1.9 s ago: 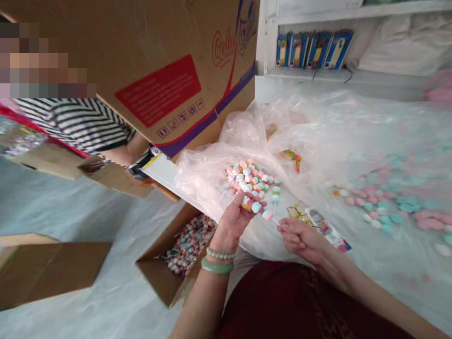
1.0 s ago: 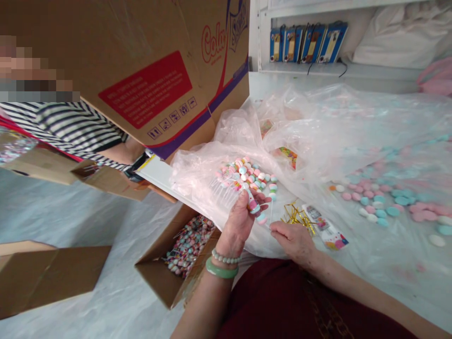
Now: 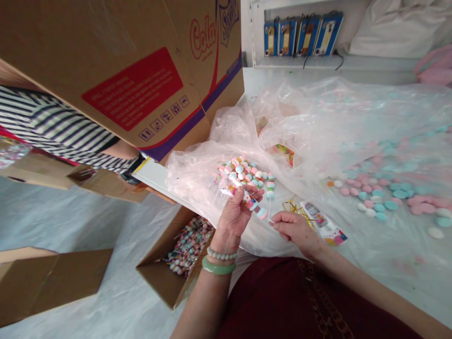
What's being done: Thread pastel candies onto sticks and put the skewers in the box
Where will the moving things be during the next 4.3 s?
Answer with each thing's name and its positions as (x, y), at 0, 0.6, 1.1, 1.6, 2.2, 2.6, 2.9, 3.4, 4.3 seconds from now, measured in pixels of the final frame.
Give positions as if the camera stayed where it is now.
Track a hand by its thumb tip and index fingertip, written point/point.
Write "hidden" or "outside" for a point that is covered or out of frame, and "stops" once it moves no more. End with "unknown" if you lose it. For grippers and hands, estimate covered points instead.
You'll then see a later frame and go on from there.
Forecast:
pastel candy skewer: (252, 204) (251, 203) (253, 206) (252, 204) (254, 200) (255, 204) (256, 203) (256, 201) (258, 196)
clear printed candy wrapper: (240, 195) (240, 197) (246, 201) (245, 200) (251, 198) (253, 202) (255, 202) (256, 201) (258, 196)
left hand: (242, 186)/(248, 189) (241, 188)/(246, 190) (247, 190)/(256, 196) (236, 186)/(241, 185) (250, 190)/(251, 189) (250, 191)/(253, 192) (254, 193)/(258, 193) stops
right hand: (273, 225)/(274, 229) (275, 225)/(274, 225) (272, 223)/(270, 229) (273, 223)/(275, 230) (275, 218)/(276, 225) (278, 222)/(276, 227) (275, 221)/(275, 225) (275, 221)/(275, 224) (275, 216)/(275, 218)

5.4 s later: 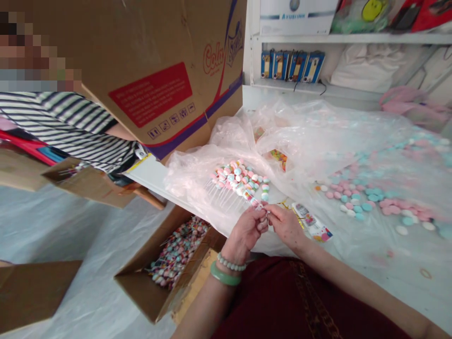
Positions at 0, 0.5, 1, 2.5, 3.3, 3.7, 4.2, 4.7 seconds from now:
pastel candy skewer: (253, 201) (255, 207) (257, 213) (274, 196) (271, 200) (266, 198) (257, 197) (266, 199)
clear printed candy wrapper: (253, 201) (255, 207) (257, 213) (274, 196) (271, 199) (266, 197) (257, 196) (267, 197)

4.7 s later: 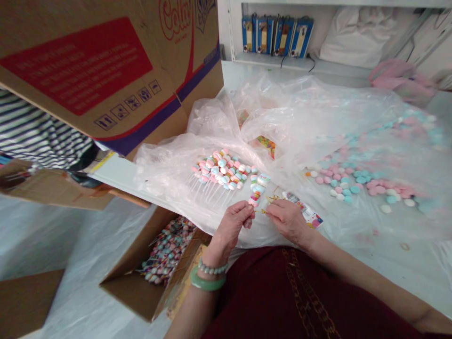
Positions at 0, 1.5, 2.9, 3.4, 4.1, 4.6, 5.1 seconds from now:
pastel candy skewer: (256, 194) (263, 192) (246, 233) (204, 249) hidden hidden hidden
clear printed candy wrapper: (257, 192) (263, 191) (246, 233) (204, 249) hidden hidden hidden
gold twist tie: (259, 211) (262, 205) (252, 213) (215, 244) hidden hidden hidden
clear printed candy wrapper: hidden hidden hidden (304, 209) (303, 208) (281, 203) (235, 212)
left hand: (254, 206)/(253, 216) (262, 200)/(259, 214) (243, 209)/(256, 220) (207, 253)/(204, 247) (247, 210)/(249, 208) (288, 209)/(289, 207) (235, 200)/(234, 212)
right hand: (269, 214)/(267, 217) (263, 205)/(266, 198) (254, 213)/(260, 219) (263, 228)/(265, 235) (319, 210)/(316, 214) (287, 204)/(289, 211) (253, 199)/(254, 195)

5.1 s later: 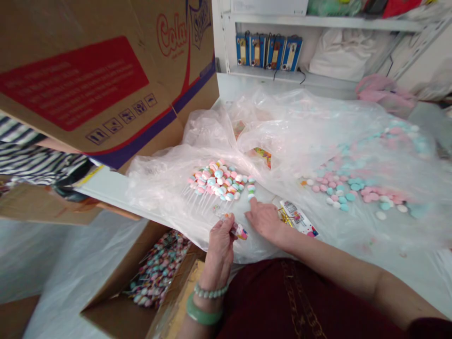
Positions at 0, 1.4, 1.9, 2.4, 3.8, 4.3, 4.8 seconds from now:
pastel candy skewer with green band: (251, 190) (251, 214) (251, 215) (248, 219) stops
clear printed candy wrapper: (234, 227) (218, 210) (217, 215) (219, 210) (228, 210) stops
left hand: (234, 214)/(232, 225) (215, 208)/(214, 209) (216, 210)/(216, 211) (217, 207)/(216, 206) (236, 207)/(238, 207) stops
right hand: (251, 210)/(253, 206) (281, 226)/(279, 231) (280, 224)/(278, 230) (278, 230)/(273, 232) (267, 231)/(267, 233) (267, 227)/(269, 234) (268, 232)/(271, 233)

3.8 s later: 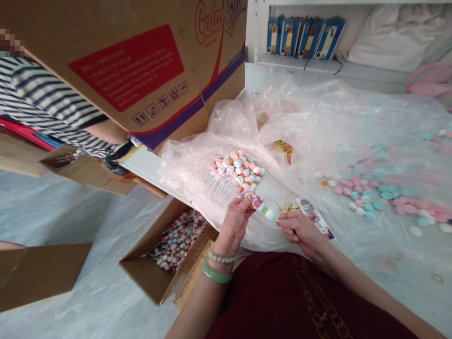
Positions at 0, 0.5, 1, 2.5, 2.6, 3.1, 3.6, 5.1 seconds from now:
left hand: (252, 195)/(253, 196) (248, 196)/(250, 197) (250, 195)/(252, 197) (246, 189)/(254, 197) (246, 189)/(255, 197) (247, 192)/(257, 199) (250, 194)/(248, 189) (243, 185)/(248, 187)

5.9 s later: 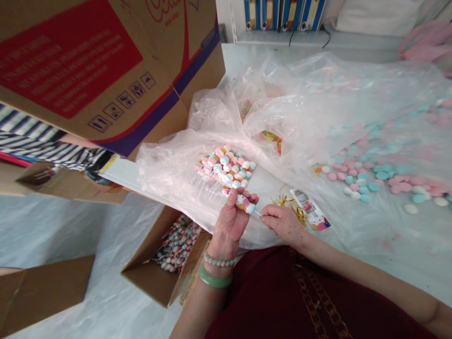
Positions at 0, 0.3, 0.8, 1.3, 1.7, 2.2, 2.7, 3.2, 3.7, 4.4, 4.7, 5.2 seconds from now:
pastel candy skewer with green band: (242, 202) (241, 201) (244, 200) (244, 194) (246, 201) (245, 202) (254, 215) (291, 237) (276, 209) (257, 194) (273, 198) (282, 204)
clear printed candy wrapper: (235, 198) (236, 198) (243, 199) (244, 194) (244, 200) (244, 201) (252, 214) (291, 233) (276, 207) (257, 192) (273, 196) (283, 202)
gold twist tie: hidden hidden hidden hidden hidden hidden hidden hidden hidden (273, 198) (270, 214) (271, 217)
left hand: (234, 187)/(241, 190) (235, 189)/(238, 187) (246, 194)/(250, 193) (252, 194)/(253, 195) (264, 211)/(254, 213) (260, 207)/(264, 212) (280, 222)/(283, 219) (300, 258)/(299, 270) (274, 227)/(273, 235) (259, 210)/(258, 215) (274, 217)/(272, 225) (278, 219)/(275, 232)
right hand: (263, 220)/(265, 225) (260, 219)/(261, 223) (261, 216)/(262, 219) (263, 210)/(262, 216) (271, 210)/(266, 205) (268, 224)/(260, 222) (274, 231)/(276, 237) (301, 253)/(297, 243) (294, 204)/(287, 206) (280, 196)/(277, 201) (276, 218)/(273, 223) (278, 223)/(276, 215)

